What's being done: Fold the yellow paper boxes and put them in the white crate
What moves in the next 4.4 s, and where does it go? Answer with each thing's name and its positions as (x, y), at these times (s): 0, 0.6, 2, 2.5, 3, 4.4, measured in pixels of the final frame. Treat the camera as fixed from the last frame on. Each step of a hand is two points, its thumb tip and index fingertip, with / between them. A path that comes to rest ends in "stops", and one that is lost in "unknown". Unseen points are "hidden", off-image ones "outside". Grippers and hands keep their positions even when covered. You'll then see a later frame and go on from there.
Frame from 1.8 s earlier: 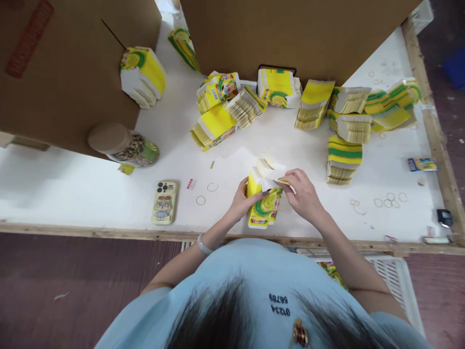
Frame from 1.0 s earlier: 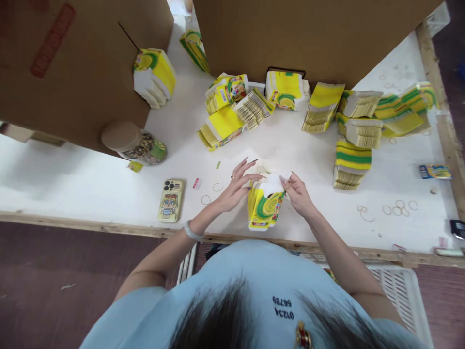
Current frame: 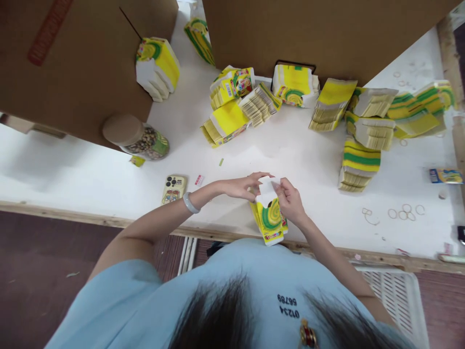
stack of flat yellow paper boxes: (269, 213) (269, 213) (270, 206) (270, 212) (270, 215) (274, 205)
yellow paper box: hidden hidden (313, 180) (307, 204) hidden hidden
yellow paper box: hidden hidden hidden (271, 209) (273, 210) (321, 190)
left hand: (256, 203)/(268, 195) (260, 206)/(255, 200) (264, 206)/(256, 202) (267, 209)/(260, 206) (267, 211)/(265, 209) (265, 219)/(258, 211)
right hand: (272, 185)/(274, 193) (277, 187)/(280, 195) (323, 155)/(317, 162) (267, 181)/(265, 176) (280, 191)/(277, 184) (325, 169)/(330, 170)

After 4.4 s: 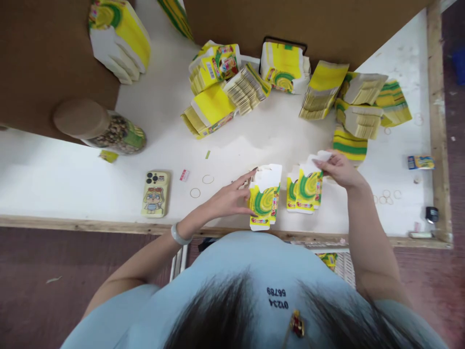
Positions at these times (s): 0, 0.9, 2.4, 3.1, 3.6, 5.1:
stack of flat yellow paper boxes: (264, 199) (261, 204) (257, 208) (260, 202) (260, 202) (260, 198)
yellow paper box: (310, 182) (297, 194) hidden hidden hidden hidden
yellow paper box: hidden (262, 200) (259, 203) (309, 178) (302, 192) hidden
yellow paper box: hidden hidden hidden hidden (260, 201) (314, 191)
left hand: (255, 214)/(248, 206) (252, 197)/(251, 202) (252, 196)/(250, 201) (255, 213)/(244, 211) stops
right hand: (314, 161)/(319, 161) (268, 177)/(264, 168) (264, 197)/(258, 197) (316, 156)/(317, 156) (278, 170)/(281, 150) (327, 171)/(328, 168)

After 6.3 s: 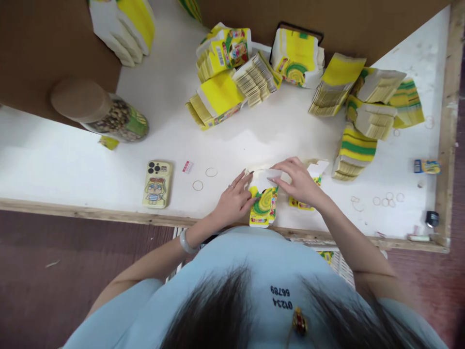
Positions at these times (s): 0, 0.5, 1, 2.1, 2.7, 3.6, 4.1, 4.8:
stack of flat yellow paper boxes: (263, 202) (261, 202) (268, 192) (262, 200) (262, 198) (262, 200) stops
yellow paper box: (264, 198) (263, 198) (332, 187) (316, 185) (316, 185) hidden hidden hidden
yellow paper box: hidden hidden hidden (263, 196) (266, 190) (314, 185) stops
right hand: (272, 178)/(269, 174) (273, 191)/(267, 195) (346, 164)/(350, 161) (270, 178)/(272, 173) (283, 186)/(271, 182) (269, 174)/(269, 167) (257, 176)/(269, 153) (271, 185)/(267, 177)

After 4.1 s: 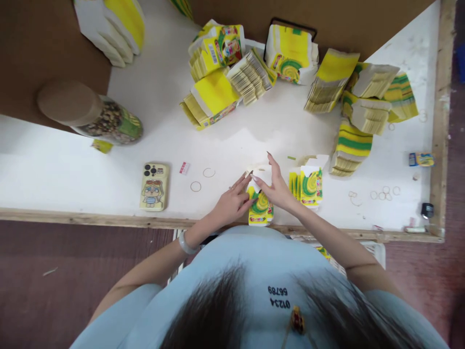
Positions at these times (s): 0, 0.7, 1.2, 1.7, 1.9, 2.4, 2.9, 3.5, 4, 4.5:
stack of flat yellow paper boxes: (260, 202) (262, 202) (259, 200) (260, 190) (261, 187) (259, 191) (254, 199) (269, 205) (270, 207) hidden
yellow paper box: (261, 199) (263, 199) (260, 199) (319, 172) (322, 182) (314, 184) stops
left hand: (252, 200)/(246, 206) (252, 202)/(246, 207) (251, 202)/(245, 207) (250, 202)/(238, 205) (248, 199)/(238, 201) (246, 203)/(238, 205) (238, 214)/(229, 212) (245, 192)/(253, 178) (248, 187)/(254, 173) (241, 207)/(249, 203)
right hand: (254, 175)/(265, 152) (268, 184)/(264, 176) (269, 193)/(262, 197) (355, 168)/(358, 168) (339, 166)/(343, 165) (260, 183)/(268, 175) (248, 201)/(253, 185) (259, 212)/(260, 200) (263, 217)/(264, 199) unknown

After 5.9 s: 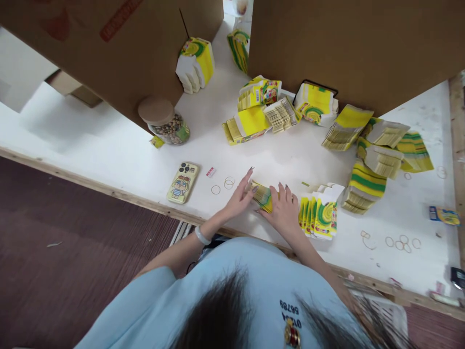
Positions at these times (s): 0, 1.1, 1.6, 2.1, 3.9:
stack of flat yellow paper boxes: (263, 196) (274, 203) (268, 219) (267, 226) (272, 223)
left hand: (254, 187)/(254, 170) (274, 220)/(266, 183) (273, 212)/(281, 205) (263, 217)/(274, 221) (270, 213)/(291, 225)

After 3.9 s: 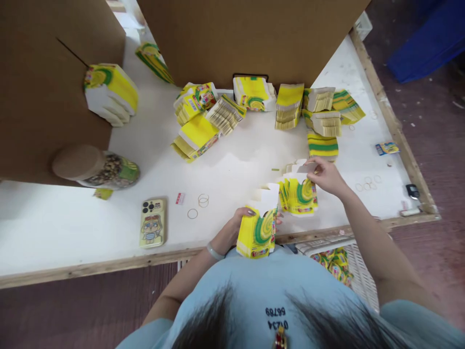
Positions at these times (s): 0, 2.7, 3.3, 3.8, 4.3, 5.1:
stack of flat yellow paper boxes: (258, 225) (220, 229) (229, 233) (221, 233) (212, 233) (225, 236)
yellow paper box: hidden hidden (233, 227) (231, 225) (252, 202) (250, 194)
left hand: (252, 217)/(276, 217) (213, 216)/(220, 212) (223, 221)/(237, 224) unknown
right hand: (311, 173)/(306, 168) (261, 188)/(252, 184) (237, 205)/(226, 191) (245, 220)/(232, 214) (247, 186)/(238, 173) (240, 225)/(225, 221)

